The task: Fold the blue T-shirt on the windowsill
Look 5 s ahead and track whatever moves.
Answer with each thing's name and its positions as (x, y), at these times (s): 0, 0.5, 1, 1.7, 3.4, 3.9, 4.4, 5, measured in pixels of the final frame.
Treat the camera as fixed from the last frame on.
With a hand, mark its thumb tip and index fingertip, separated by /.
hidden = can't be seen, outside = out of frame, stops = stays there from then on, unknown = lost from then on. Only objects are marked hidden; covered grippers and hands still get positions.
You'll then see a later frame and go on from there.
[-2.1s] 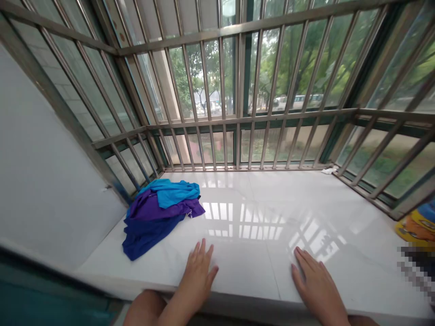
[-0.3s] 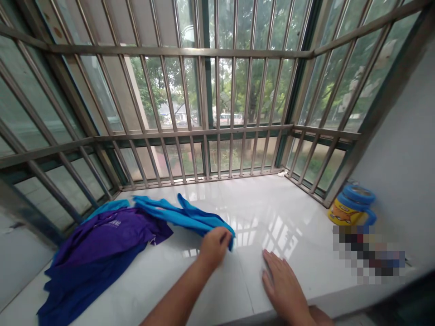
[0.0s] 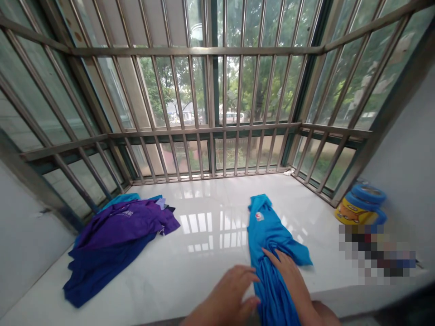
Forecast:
bright blue T-shirt: (273, 249) (276, 258) (277, 259) (227, 265) outside outside (212, 301) (223, 267)
left hand: (258, 304)/(260, 280) (152, 233)/(152, 232) (198, 310)/(195, 279) (190, 304)/(197, 277) outside/(189, 316) outside unknown
right hand: (279, 268)/(264, 249) (278, 264)/(263, 248) (279, 265)/(264, 248) (223, 307)/(203, 297) (274, 322)/(259, 295) outside/(278, 301) (291, 236)/(290, 233) (246, 237)/(249, 224)

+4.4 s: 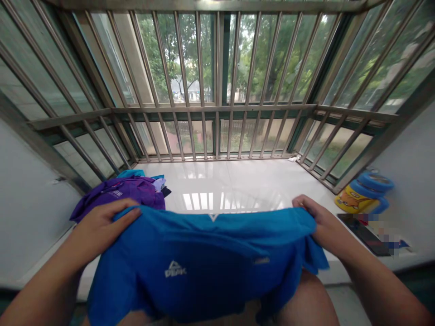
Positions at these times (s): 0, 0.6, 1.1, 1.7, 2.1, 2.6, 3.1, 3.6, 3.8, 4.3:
bright blue T-shirt: (212, 258) (222, 236) (227, 237) (222, 237) (220, 236) (225, 237) (224, 237) (224, 235) (228, 235) (230, 234)
right hand: (289, 213)/(289, 211) (245, 214)/(248, 203) (281, 207)/(283, 201) (218, 204)/(222, 195) (220, 204)/(225, 194) unknown

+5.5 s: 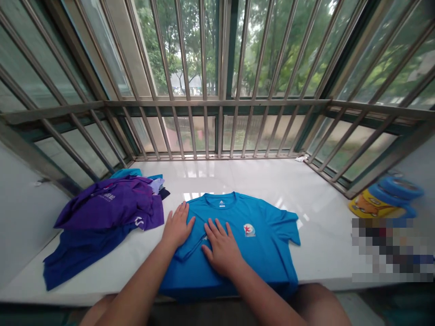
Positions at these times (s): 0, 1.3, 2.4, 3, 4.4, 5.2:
bright blue T-shirt: (230, 243) (221, 245) (221, 243) (223, 247) (221, 245) (226, 244)
right hand: (201, 246)/(203, 225) (259, 227)/(255, 225) (256, 199)/(261, 201) (282, 248)/(283, 246) (270, 252)/(268, 231) (259, 199)/(256, 195)

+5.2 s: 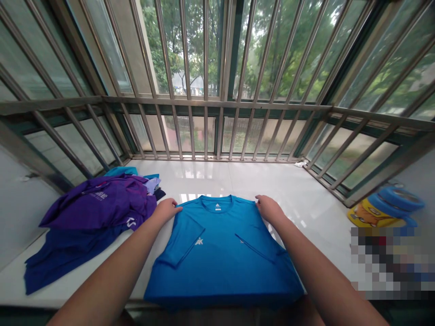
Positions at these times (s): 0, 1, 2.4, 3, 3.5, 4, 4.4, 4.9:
bright blue T-shirt: (221, 249) (222, 262) (219, 244) (221, 256) stops
left hand: (180, 207)/(177, 206) (172, 234)/(179, 228) (191, 199)/(192, 195) (164, 242)/(175, 242) (194, 233)/(193, 218) (176, 223)/(176, 217) (172, 221)/(172, 213) (167, 222)/(171, 217)
right hand: (257, 203)/(254, 199) (270, 238)/(262, 232) (247, 200)/(245, 194) (268, 242)/(261, 242) (242, 243)/(241, 223) (248, 227)/(247, 213) (259, 218)/(259, 211) (273, 219)/(273, 208)

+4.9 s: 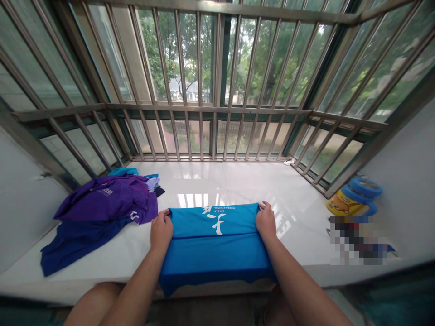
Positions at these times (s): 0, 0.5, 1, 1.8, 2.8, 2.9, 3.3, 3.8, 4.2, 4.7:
bright blue T-shirt: (215, 243) (216, 243) (217, 243) (217, 243) (218, 242) (218, 238) (220, 231) (219, 241) stops
left hand: (166, 215)/(170, 211) (165, 215)/(170, 212) (168, 228)/(167, 226) (169, 231)/(170, 229) (178, 207)/(176, 206) (179, 199)/(178, 199) (174, 205)/(175, 204) (177, 246)/(183, 237) (186, 259)/(189, 237) (169, 255)/(175, 242)
right hand: (261, 210)/(262, 201) (258, 208)/(259, 201) (263, 206)/(262, 208) (260, 218)/(258, 216) (252, 209)/(249, 205) (252, 201)/(251, 200) (263, 199)/(259, 199) (262, 241)/(253, 229) (258, 234)/(259, 220) (273, 246)/(267, 237)

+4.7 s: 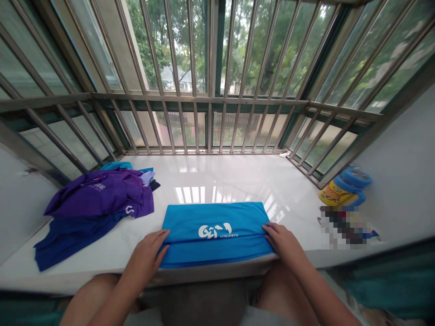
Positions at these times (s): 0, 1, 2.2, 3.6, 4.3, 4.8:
bright blue T-shirt: (217, 235) (217, 239) (232, 229) (206, 234) (208, 234) (239, 218)
left hand: (166, 246)/(172, 234) (174, 261)/(180, 248) (168, 244)/(173, 239) (163, 233)/(164, 226) stops
right hand: (267, 235)/(262, 227) (260, 254)/(256, 238) (279, 212)/(280, 218) (193, 236)/(191, 238) (193, 248)/(190, 243) (262, 201)/(265, 202)

